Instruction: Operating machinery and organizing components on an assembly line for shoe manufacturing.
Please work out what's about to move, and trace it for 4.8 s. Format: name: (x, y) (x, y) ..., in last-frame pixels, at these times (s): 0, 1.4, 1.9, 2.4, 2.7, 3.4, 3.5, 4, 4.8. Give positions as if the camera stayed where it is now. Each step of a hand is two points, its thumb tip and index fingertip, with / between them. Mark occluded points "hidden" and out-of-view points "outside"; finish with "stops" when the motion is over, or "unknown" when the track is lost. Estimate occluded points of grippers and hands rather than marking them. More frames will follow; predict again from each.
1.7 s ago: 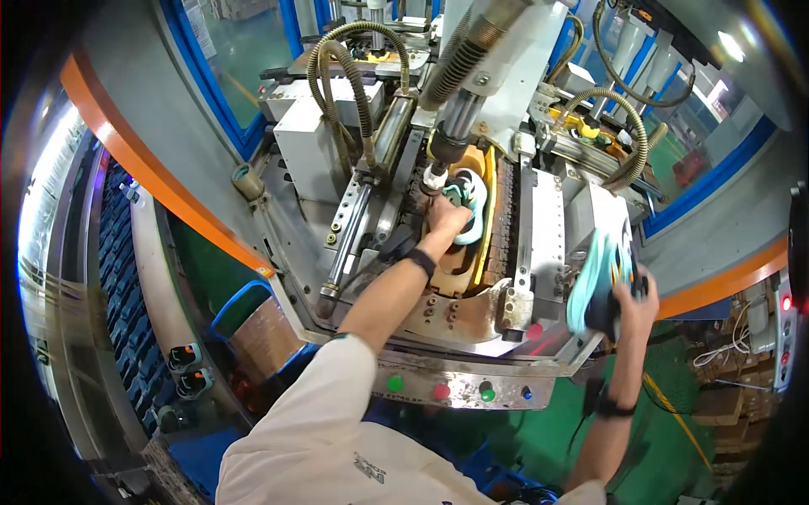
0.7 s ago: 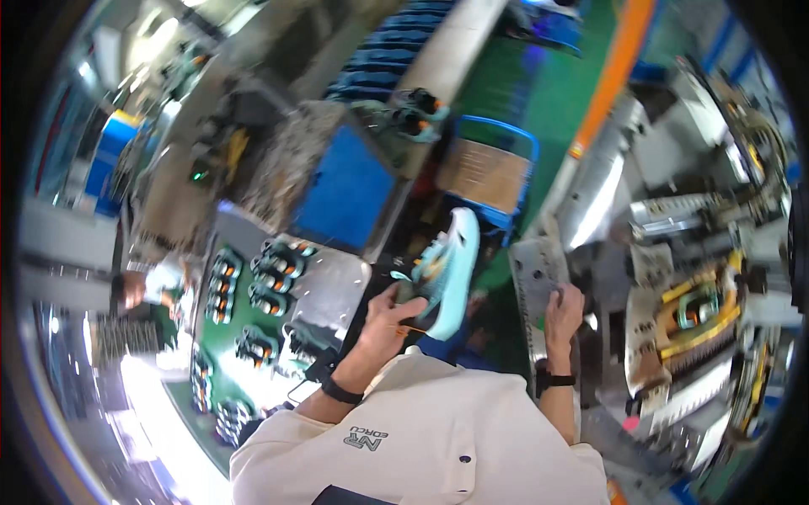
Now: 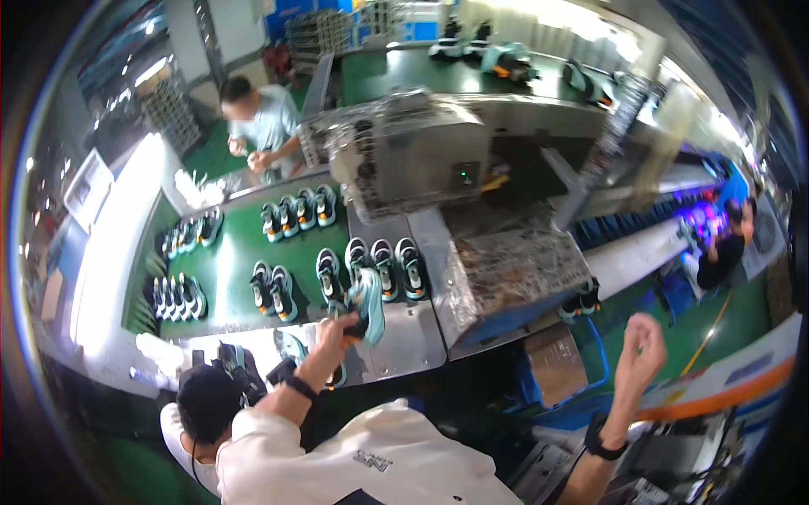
black and mint sneaker: (364, 307) hidden hidden hidden hidden hidden hidden (334, 201) (334, 201)
black and mint sneaker: hidden (484, 44) (648, 439) outside hidden outside outside outside hidden
black and mint sneaker: hidden hidden hidden outside outside (617, 503) (622, 475) (535, 465) (315, 272)
left hand: (355, 318)/(352, 318) (430, 288)/(459, 272) (601, 437)/(616, 432) outside outside (592, 487)/(601, 471) (590, 466)/(598, 448) (505, 461)/(507, 451) (311, 284)/(308, 284)
right hand: (634, 324)/(638, 317) (465, 38)/outside (622, 494)/(674, 494) outside unknown

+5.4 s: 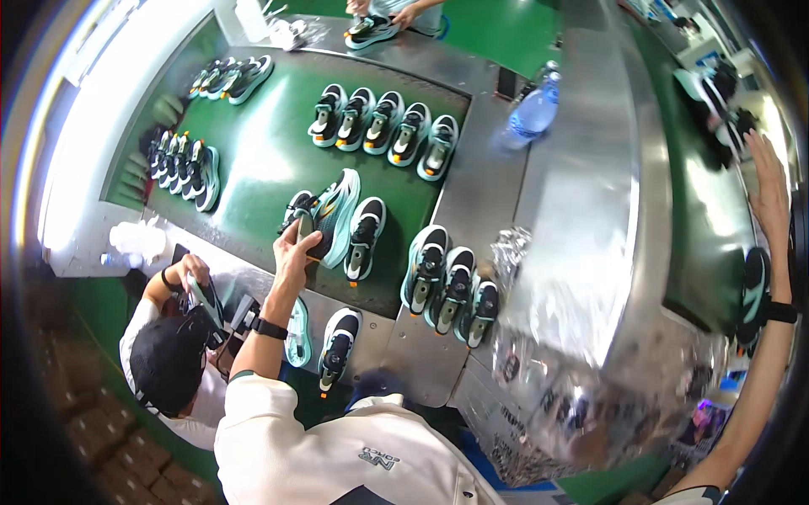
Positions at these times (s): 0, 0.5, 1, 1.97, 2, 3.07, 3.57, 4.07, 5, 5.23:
black and mint sneaker: (331, 220) (363, 238) hidden hidden hidden hidden hidden hidden (340, 232) (340, 232)
black and mint sneaker: (736, 130) (735, 145) hidden outside outside outside outside outside hidden hidden
black and mint sneaker: hidden hidden hidden outside outside outside outside outside (407, 469) (409, 372)
left hand: (319, 236)/(313, 221) (353, 276)/(339, 246) (471, 406)/(483, 383) outside outside outside outside outside (390, 462)/(391, 442) (388, 370)/(387, 353)
right hand: (766, 190)/(753, 139) (744, 180)/(740, 133) unknown

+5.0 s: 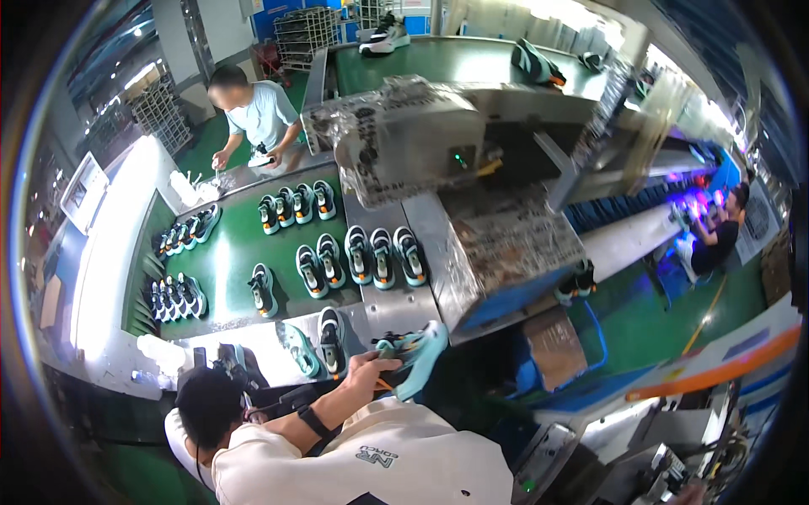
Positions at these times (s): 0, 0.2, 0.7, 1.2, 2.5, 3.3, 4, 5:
black and mint sneaker: (412, 357) (356, 271) (336, 199) hidden hidden hidden hidden (322, 196)
black and mint sneaker: (536, 64) (536, 64) (545, 65) (514, 58) outside outside outside hidden
black and mint sneaker: hidden hidden hidden hidden outside outside (537, 438) (333, 264)
left hand: (397, 362)/(395, 355) (349, 288)/(348, 284) (339, 204)/(330, 207) (366, 263)/(371, 258) outside outside (515, 442)/(514, 433) (339, 282)/(319, 274)
right hand: (708, 465)/(719, 464) (678, 224)/(682, 218) (572, 77)/(588, 75) (543, 70)/(549, 61) outside outside (557, 474)/(563, 470) (536, 69)/(524, 56)

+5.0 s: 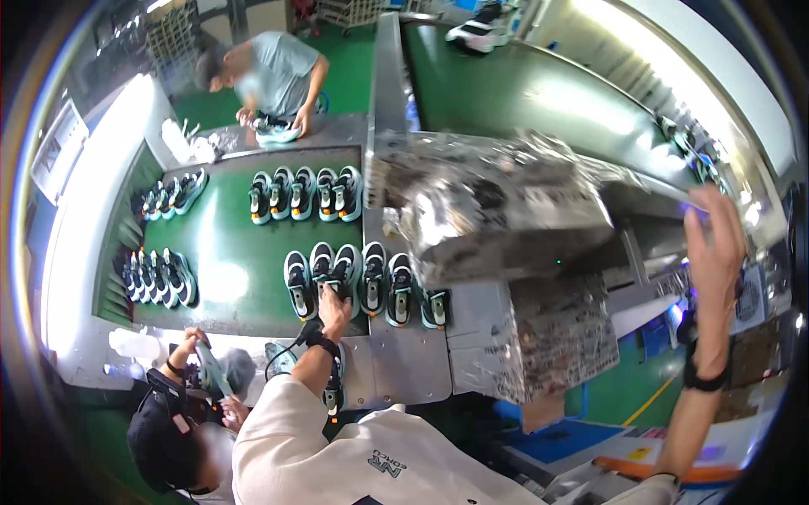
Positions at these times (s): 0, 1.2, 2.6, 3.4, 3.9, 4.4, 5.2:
black and mint sneaker: (475, 33) (543, 37) outside outside outside hidden hidden
black and mint sneaker: hidden hidden outside outside (520, 483) (423, 421) (364, 189)
left hand: (347, 300)/(325, 285) (373, 322)/(371, 309) outside outside (490, 494)/(501, 482) (407, 427)/(405, 423) (370, 201)/(356, 192)
right hand: (696, 214)/(697, 195) (572, 58)/(572, 40) unknown

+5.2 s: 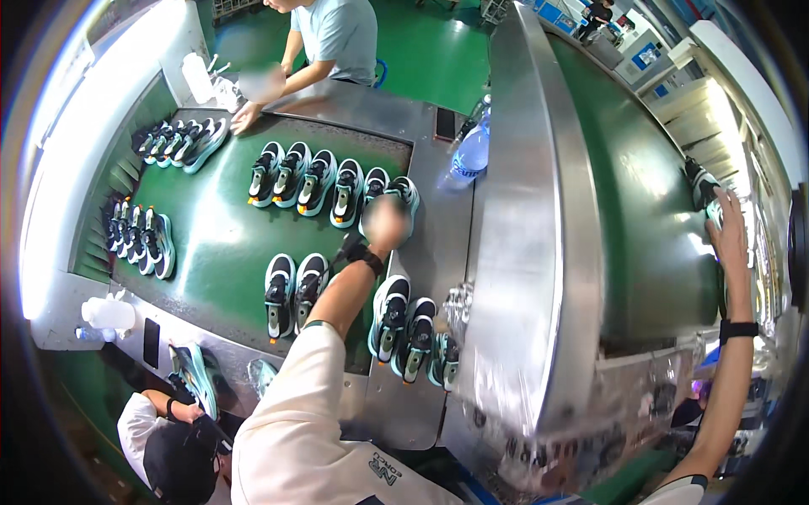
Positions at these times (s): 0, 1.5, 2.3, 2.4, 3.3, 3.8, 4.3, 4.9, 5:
black and mint sneaker: (703, 189) (738, 246) outside outside outside outside outside hidden hidden
black and mint sneaker: hidden hidden hidden hidden outside outside outside (351, 326) (352, 313)
left hand: (403, 221)/(389, 204) (483, 464)/(491, 450) outside outside outside outside outside (345, 338)/(332, 325) (352, 339)/(335, 315)
right hand: (717, 226)/(721, 193) (750, 269)/(742, 268) outside outside outside outside outside (662, 497)/(667, 494) (706, 433)/(718, 420)

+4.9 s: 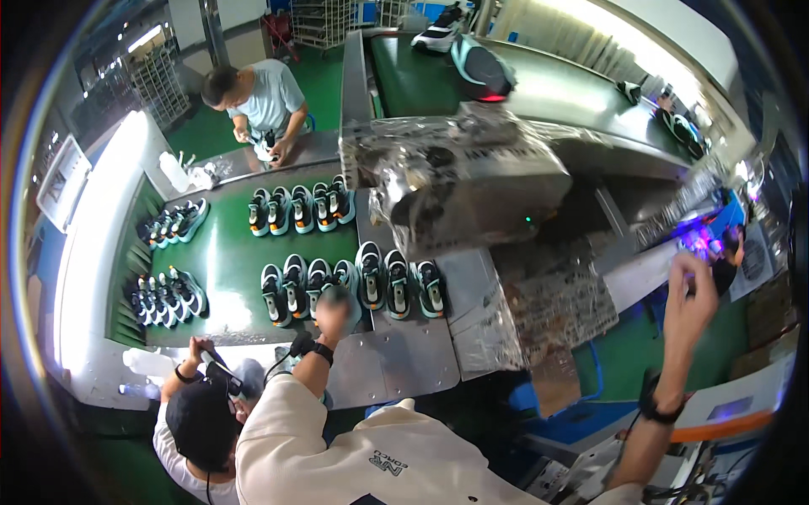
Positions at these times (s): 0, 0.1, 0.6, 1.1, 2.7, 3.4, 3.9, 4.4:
black and mint sneaker: hidden hidden hidden hidden outside (591, 468) (507, 470) (381, 310)
black and mint sneaker: (482, 67) (482, 67) (485, 64) (643, 125) outside outside outside hidden
left hand: (345, 303)/(332, 299) (353, 308)/(334, 294) (355, 306)/(332, 292) (437, 321)/(452, 325) outside (577, 475)/(580, 461) (486, 478)/(489, 467) (368, 319)/(369, 320)
right hand: (678, 266)/(680, 259) (637, 165)/(641, 150) (524, 74)/(527, 58) (670, 178)/(694, 125) unknown

